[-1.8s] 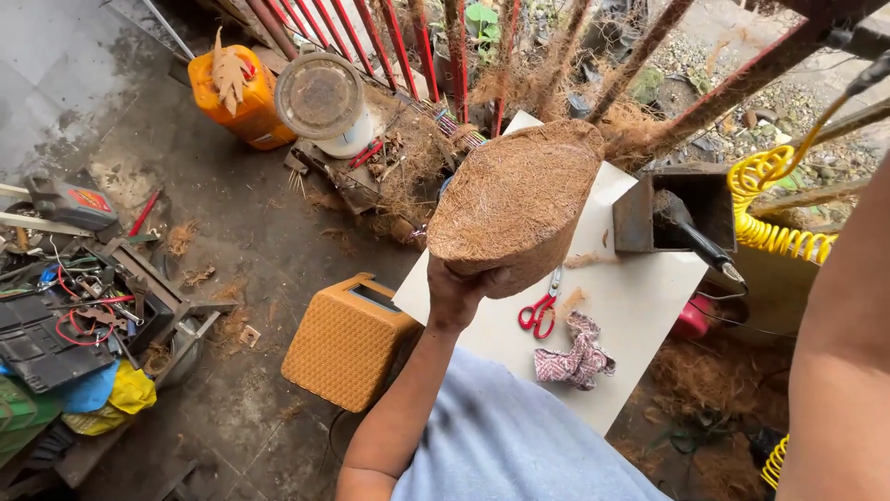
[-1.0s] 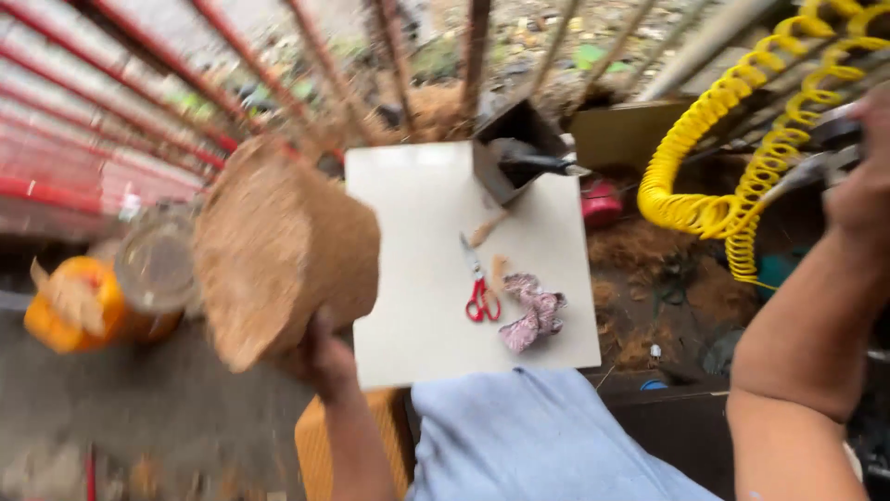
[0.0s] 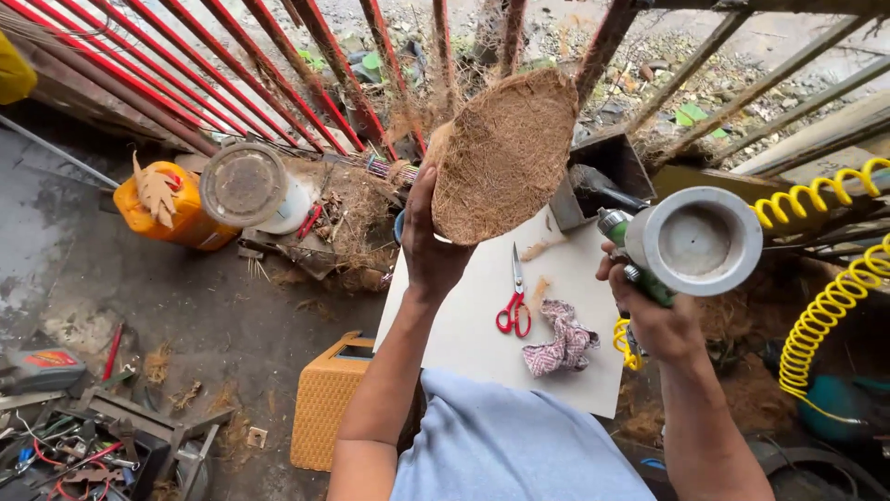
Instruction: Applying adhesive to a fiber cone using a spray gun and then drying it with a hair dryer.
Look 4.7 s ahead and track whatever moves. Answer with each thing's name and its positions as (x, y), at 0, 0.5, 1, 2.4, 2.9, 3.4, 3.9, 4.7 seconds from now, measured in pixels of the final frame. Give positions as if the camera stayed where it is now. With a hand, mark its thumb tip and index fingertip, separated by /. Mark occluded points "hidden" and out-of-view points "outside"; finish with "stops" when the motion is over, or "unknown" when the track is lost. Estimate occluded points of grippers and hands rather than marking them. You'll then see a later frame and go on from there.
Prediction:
brown coconut fiber cone: (501, 156) (522, 135) (533, 138) (536, 167) (529, 164) (502, 154) (495, 159) (474, 158)
green spray gun with metal cup: (654, 253) (677, 246) (714, 215) (693, 171) (710, 177) (638, 197) (662, 162) (589, 209)
yellow coiled air hose: (800, 202) (842, 204) (865, 185) (810, 202) (802, 212) (785, 236) (777, 226) (744, 238)
left hand: (494, 216)/(433, 173) (513, 198)/(456, 149) (519, 205)/(462, 151) (520, 213)/(513, 168) (519, 214)/(504, 166) (504, 201)/(515, 158) (493, 199)/(521, 171) (473, 193)/(487, 151)
right hand: (610, 273)/(604, 251) (630, 265)/(620, 265) (657, 240)/(649, 259) (649, 208)/(654, 226) (670, 205)/(667, 242) (608, 238)/(617, 250) (627, 196)/(631, 227) (574, 252)/(578, 244)

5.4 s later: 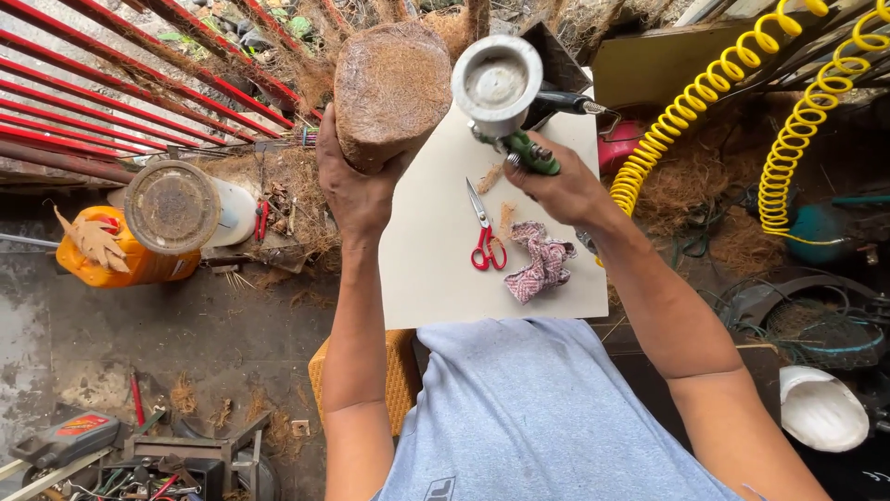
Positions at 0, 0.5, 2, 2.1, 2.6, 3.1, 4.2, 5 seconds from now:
brown coconut fiber cone: (391, 95) (392, 124) (365, 112) (358, 106) (354, 104) (355, 103) (365, 147) (373, 146)
green spray gun with metal cup: (503, 118) (530, 86) (531, 76) (526, 82) (515, 90) (519, 86) (485, 143) (520, 152)
yellow coiled air hose: (674, 118) (683, 113) (677, 100) (672, 102) (679, 116) (674, 111) (633, 151) (625, 169)
left hand: (406, 154)/(329, 102) (406, 172)/(354, 132) (384, 149)/(402, 122) (382, 144)/(402, 118) (369, 149)/(408, 120) (382, 156)/(418, 137) (374, 175)/(374, 133) (320, 162)/(353, 143)
right hand: (503, 169)/(507, 171) (518, 140)/(533, 154) (517, 129)/(519, 135) (516, 137)/(527, 141) (509, 148)/(519, 147) (520, 143)/(527, 145) (478, 198)/(488, 199) (493, 192)/(495, 194)

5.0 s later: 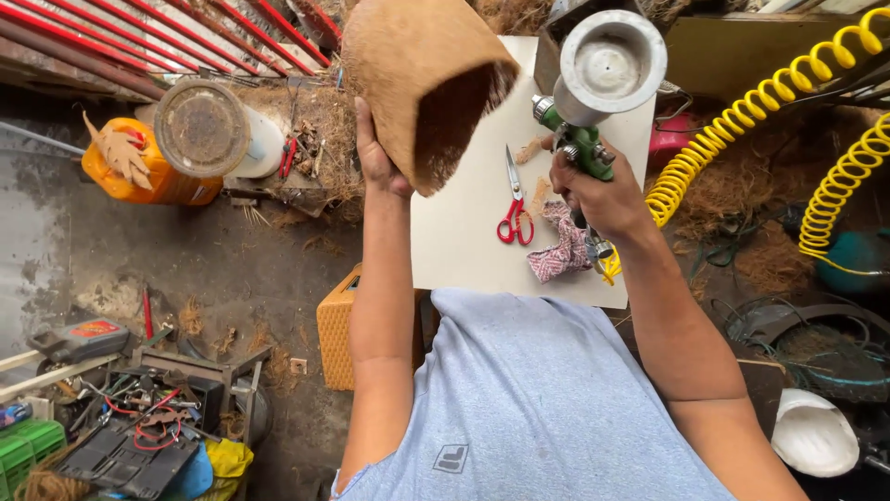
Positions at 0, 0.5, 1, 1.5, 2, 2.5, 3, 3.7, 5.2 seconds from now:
brown coconut fiber cone: (424, 84) (419, 56) (427, 84) (421, 82) (430, 77) (475, 102) (458, 79) (421, 86) (408, 69)
green spray gun with metal cup: (587, 111) (463, 128) (464, 109) (506, 78) (517, 66) (583, 43) (591, 46) (549, 101) (473, 96)
yellow coiled air hose: (702, 146) (706, 157) (698, 148) (715, 155) (707, 144) (711, 145) (692, 137) (676, 148) (669, 191)
left hand: (367, 92)/(404, 78) (369, 106)/(432, 72) (370, 105)/(425, 73) (377, 103)/(417, 75) (381, 104)/(418, 77) (406, 117)/(446, 99) (401, 121)/(443, 112) (374, 116)/(435, 76) (362, 99)/(419, 54)
right hand: (549, 151)/(549, 154) (493, 179)/(506, 178) (494, 165)/(523, 167) (520, 134)/(540, 136) (525, 121)/(546, 129) (537, 76)/(564, 57) (537, 98)/(546, 94) (501, 146)/(526, 127) (467, 141)/(491, 152)

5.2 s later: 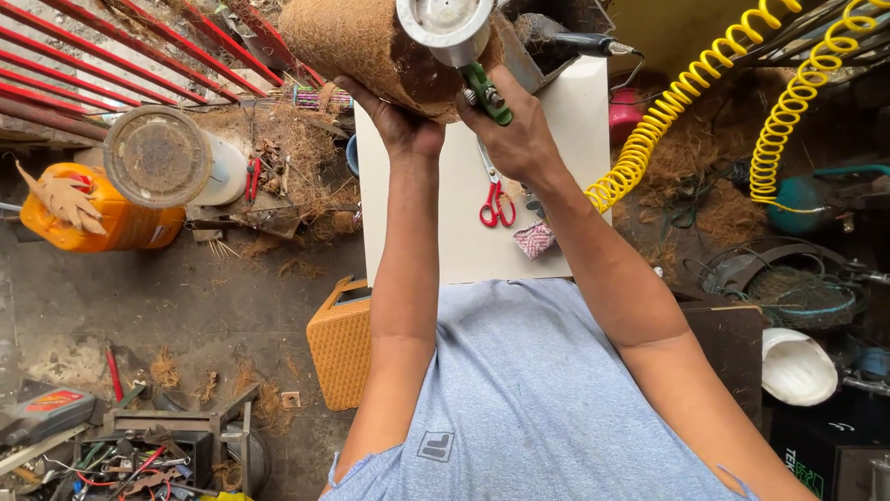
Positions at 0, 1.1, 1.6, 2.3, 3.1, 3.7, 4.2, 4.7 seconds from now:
brown coconut fiber cone: (382, 49) (394, 56) (393, 55) (376, 52) (368, 55) (391, 60) (404, 52) (405, 39)
green spray gun with metal cup: (459, 53) (453, 51) (460, 59) (467, 86) (479, 123) (570, 101) (571, 68) (557, 77)
yellow coiled air hose: (661, 114) (660, 121) (659, 127) (648, 141) (645, 143) (670, 105) (689, 91) (697, 78)
left hand: (341, 82)/(390, 34) (358, 79)/(410, 44) (359, 80)/(406, 47) (346, 80)/(386, 51) (344, 81)/(375, 56) (348, 87)/(372, 62) (363, 77)/(388, 53) (360, 61)/(385, 36)
right hand: (458, 100)/(483, 107) (447, 97)/(473, 109) (451, 112)/(479, 125) (470, 137)/(489, 147) (476, 167)/(489, 170) (540, 142)/(548, 147) (544, 119)/(558, 134) (528, 127)/(546, 135)

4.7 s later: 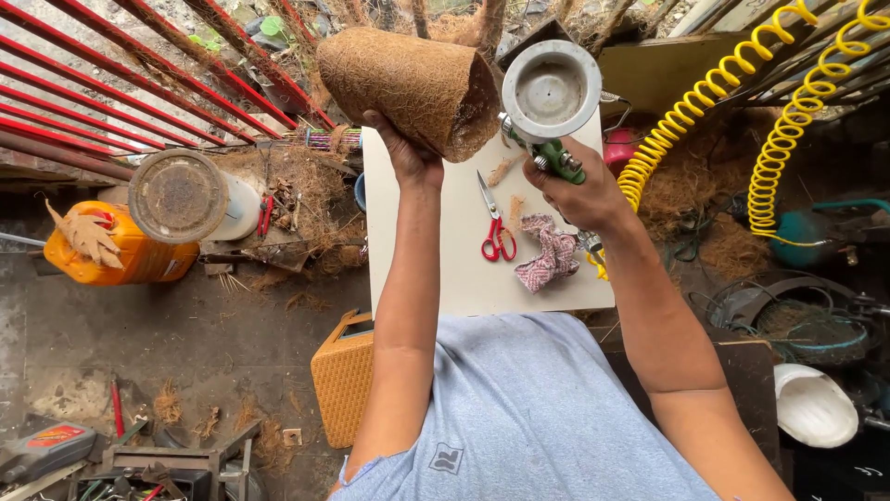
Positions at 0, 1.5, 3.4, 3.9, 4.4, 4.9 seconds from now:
brown coconut fiber cone: (410, 89) (410, 96) (505, 157) (453, 170) (440, 190) (420, 231)
green spray gun with metal cup: (548, 122) (657, 24) hidden hidden hidden hidden
black hair dryer: (549, 84) (549, 84) (549, 84) (542, 71) (555, 105) (470, 189)
yellow coiled air hose: (674, 122) (752, 45) outside (572, 175) stops
left hand: (369, 109)/(393, 87) (372, 129)/(401, 100) (451, 168)/(489, 148) (419, 193)/(446, 165) (409, 209)/(439, 182) (401, 254)/(442, 236)
right hand: (522, 166)/(540, 174) (618, 84)/(637, 77) outside (561, 88)/(579, 75) (571, 155)/(571, 143) (497, 226)/(501, 211)

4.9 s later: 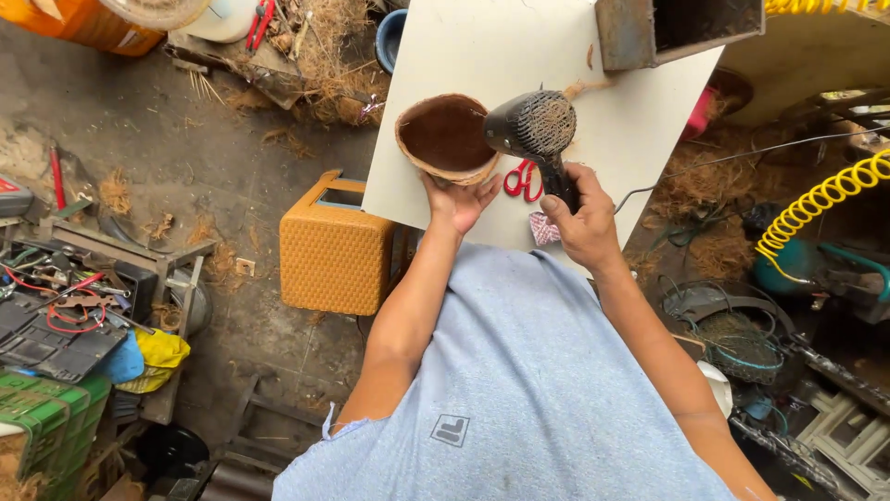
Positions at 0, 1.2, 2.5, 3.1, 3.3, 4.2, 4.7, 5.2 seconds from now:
brown coconut fiber cone: (446, 139) (442, 163) (454, 175) (458, 178) (467, 181) stops
black hair dryer: (535, 131) (503, 157) (512, 170) (497, 166) stops
left hand: (415, 159)/(468, 154) (411, 175)/(401, 156) (418, 129)/(424, 134) (426, 126)/(440, 138) (430, 130)/(443, 145) (443, 129)/(436, 154) (441, 131)/(436, 160) (441, 138)/(447, 163)
right hand: (547, 193)/(557, 172) (505, 210)/(512, 197) (508, 225)/(512, 214) (497, 217)/(503, 204) stops

